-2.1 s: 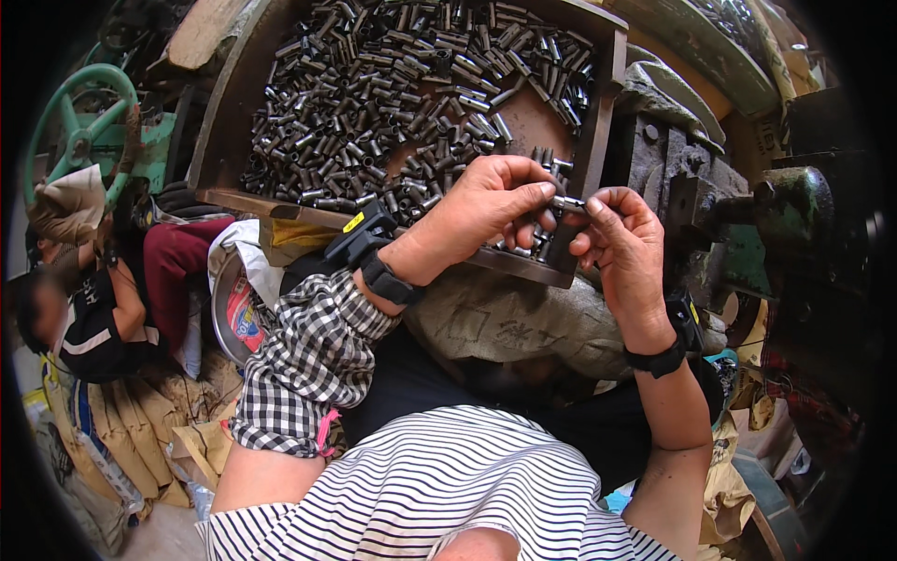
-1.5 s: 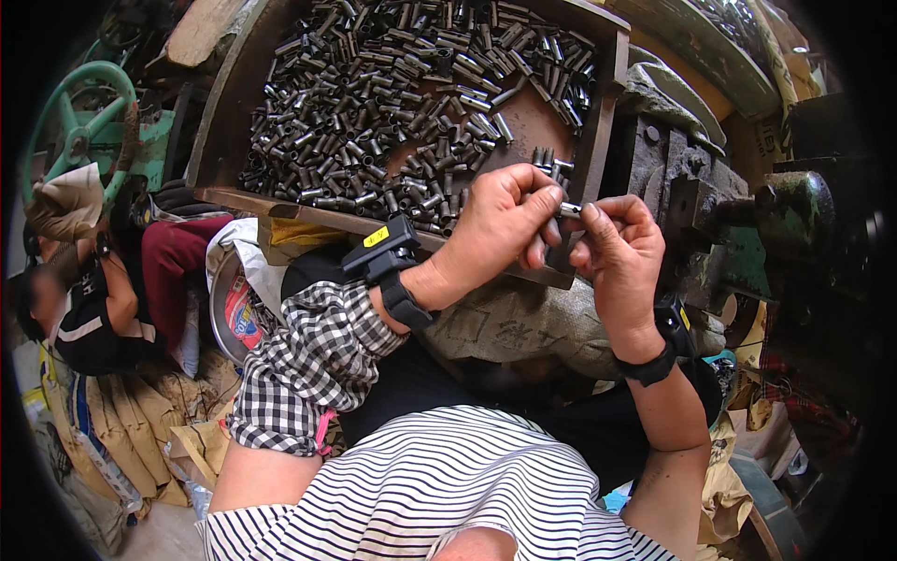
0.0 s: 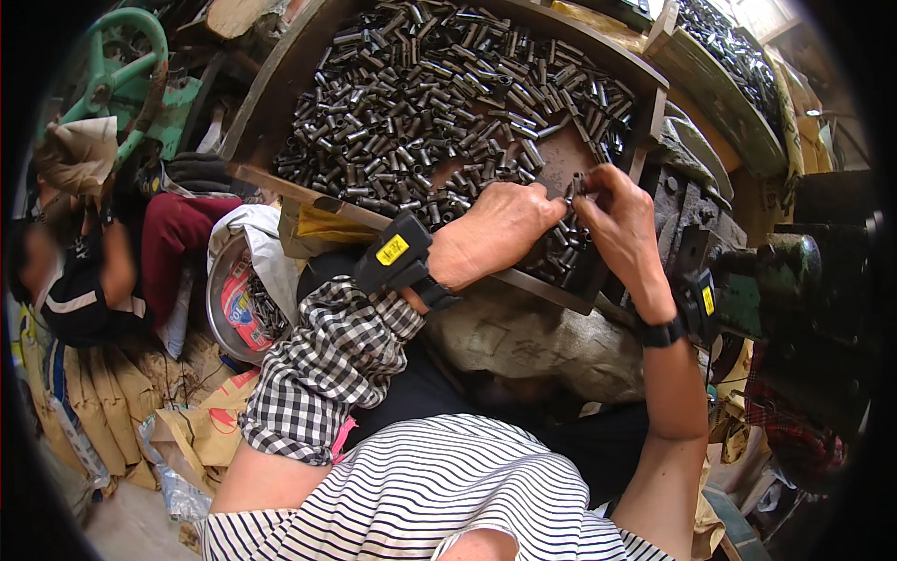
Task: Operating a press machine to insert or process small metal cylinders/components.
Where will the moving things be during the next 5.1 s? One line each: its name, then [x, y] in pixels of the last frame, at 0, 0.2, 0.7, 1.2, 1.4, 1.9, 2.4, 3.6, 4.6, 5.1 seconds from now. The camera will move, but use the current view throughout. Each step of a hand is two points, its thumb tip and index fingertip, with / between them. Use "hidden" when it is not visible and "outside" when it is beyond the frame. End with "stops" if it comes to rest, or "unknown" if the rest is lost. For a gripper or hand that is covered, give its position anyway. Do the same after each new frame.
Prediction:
small metal cylinder: [577, 187] [603, 232] [590, 237] [599, 236] [600, 236] [597, 238] [601, 257] hidden hidden hidden
handful of small metal tubes: hidden hidden hidden [573, 200] [575, 203] [577, 212] [579, 234] [565, 216] [565, 204] [565, 198]
left hand: [536, 218]/[542, 210] [535, 220]/[541, 210] [545, 223]/[547, 217] [577, 211]/[584, 213] [581, 211]/[587, 216] [589, 226]/[590, 226] [595, 259]/[608, 237] [569, 231]/[576, 216] [538, 246]/[541, 244] [572, 222]/[576, 215]
right hand: [583, 200]/[589, 186] [596, 247]/[604, 239] [599, 248]/[604, 238] [620, 240]/[618, 237] [621, 241]/[619, 235] [620, 240]/[621, 234] [618, 256]/[619, 245] [605, 209]/[612, 203] [604, 253]/[607, 242] [608, 248]/[603, 246]

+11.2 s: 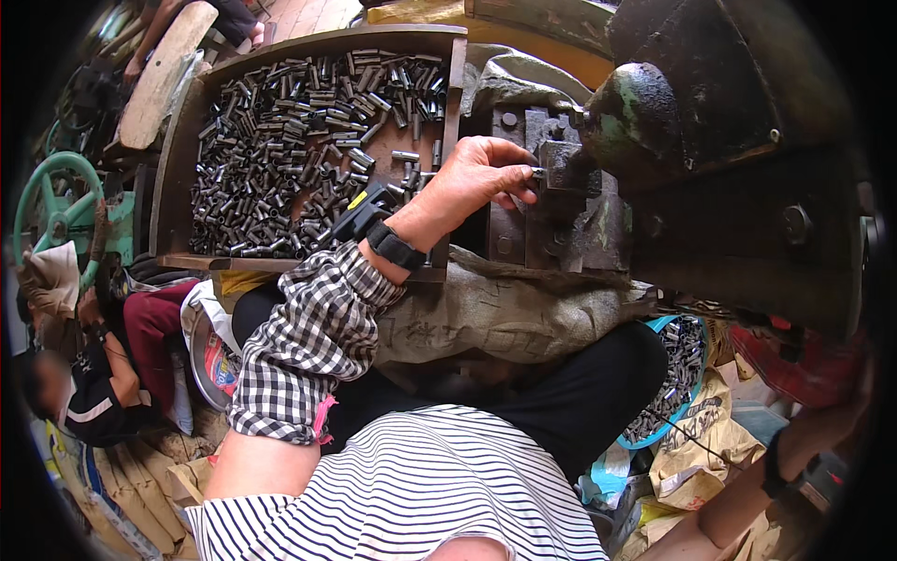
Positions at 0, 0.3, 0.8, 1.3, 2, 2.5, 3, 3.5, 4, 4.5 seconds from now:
green press handwheel with red plaid cloth: hidden [787, 347] [754, 331] stops
small metal cylinder: hidden hidden hidden hidden [441, 180] [441, 192] [440, 193] [431, 229] hidden hidden
handful of small metal tubes: hidden hidden hidden hidden hidden hidden hidden hidden [317, 166] [338, 184]
left hand: [537, 171]/[539, 166] [537, 169]/[536, 163] [344, 220]/[338, 195] [388, 194]/[393, 181] [409, 198]/[403, 189] [411, 187]/[426, 182] [417, 194]/[430, 190] [427, 242]/[437, 213] [314, 174]/[326, 158] [357, 185]/[358, 182]

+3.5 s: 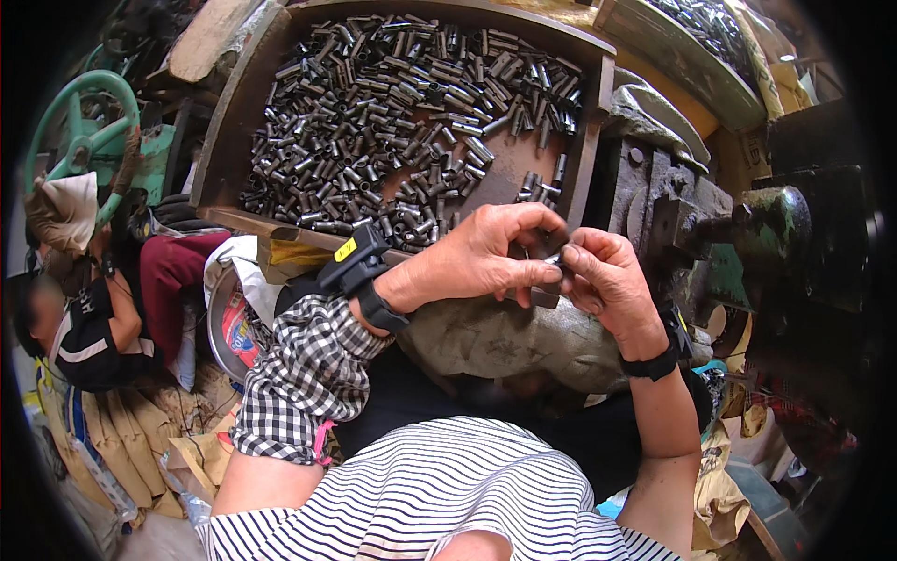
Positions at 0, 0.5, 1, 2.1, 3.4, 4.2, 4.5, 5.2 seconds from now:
small metal cylinder: hidden hidden hidden [564, 246] [567, 221] [564, 224] [563, 231] [532, 205]
handful of small metal tubes: hidden [428, 150] [451, 178] [451, 140] [532, 193] [532, 205] [532, 213] [493, 196]
left hand: [552, 274]/[562, 242] [424, 157]/[440, 143] [480, 186]/[474, 183] [497, 149]/[494, 138] [533, 201]/[546, 201] [550, 219]/[559, 213] [554, 228]/[560, 227] [520, 203]/[518, 198]
right hand: [571, 246]/[566, 262] [494, 143]/[506, 141] [503, 196]/[508, 193] [568, 232]/[564, 239] [591, 214]/[581, 221] [587, 215]/[582, 225] [582, 218]/[576, 227] [799, 490]/[809, 469]

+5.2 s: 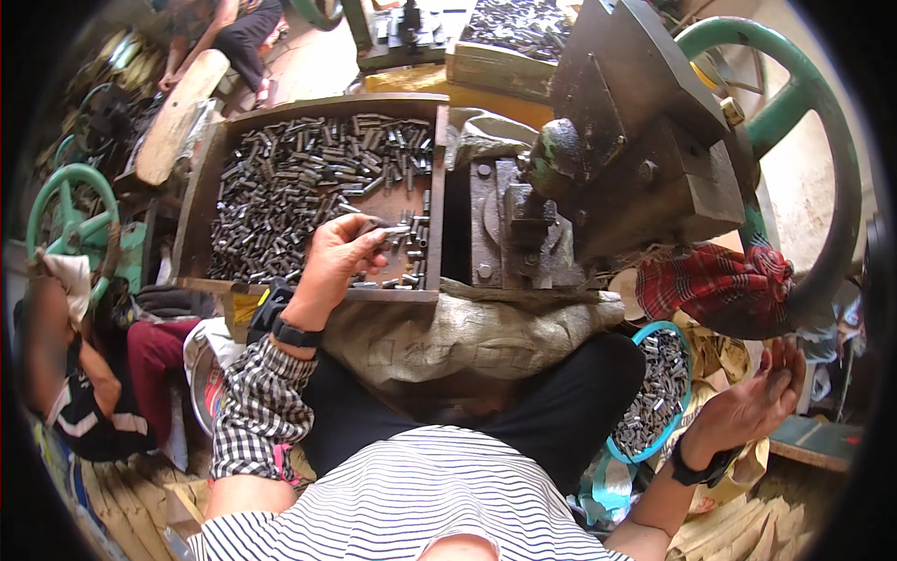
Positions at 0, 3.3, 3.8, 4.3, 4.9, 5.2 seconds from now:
green press handwheel with red plaid cloth: [771, 196] hidden [800, 312] [769, 299] stops
handful of small metal tubes: [367, 231] [514, 208] hidden hidden hidden hidden
left hand: [385, 230]/[387, 229] [507, 205]/[512, 201] [517, 205]/[513, 203] [339, 240]/[339, 227] [344, 252]/[336, 236] [346, 251]/[343, 241]

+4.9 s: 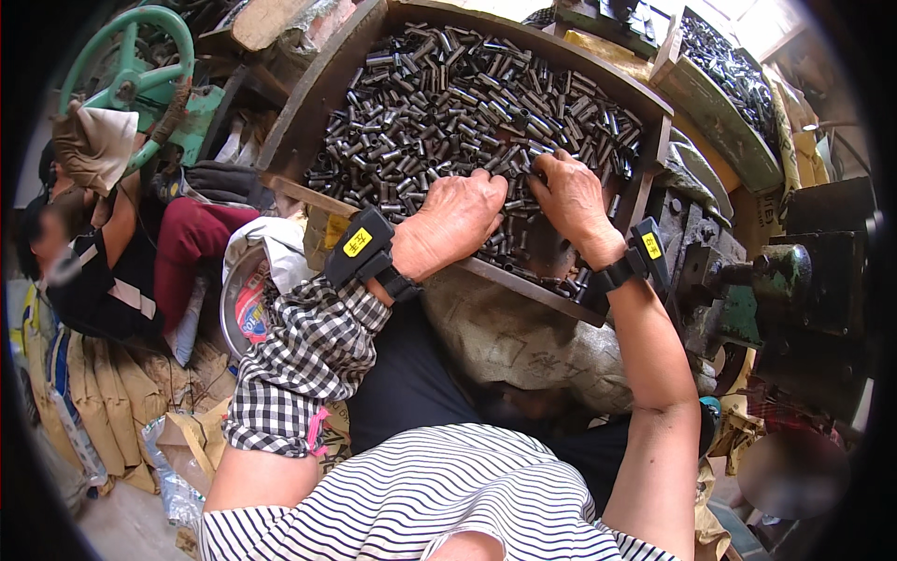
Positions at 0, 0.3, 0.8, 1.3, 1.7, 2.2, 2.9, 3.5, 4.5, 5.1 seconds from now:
small metal cylinder: hidden hidden hidden [594, 250] hidden hidden hidden [592, 250] [580, 254] [572, 294]
left hand: [495, 216]/[495, 194] [499, 215]/[500, 203] [506, 208]/[504, 202] [505, 217]/[511, 201] [504, 240]/[510, 219] [507, 260]/[514, 241] [521, 246]/[519, 229] [564, 236]/[566, 231] [569, 252]/[571, 246] [572, 310]/[575, 281]
right hand: [537, 180]/[544, 172] [559, 245]/[567, 236] [585, 259]/[601, 246] [598, 252]/[599, 239] [601, 291]/[603, 279] [575, 323]/[583, 311] [579, 321]/[583, 304] [612, 248]/[603, 245] [608, 252]/[600, 258] [593, 285]/[592, 294]

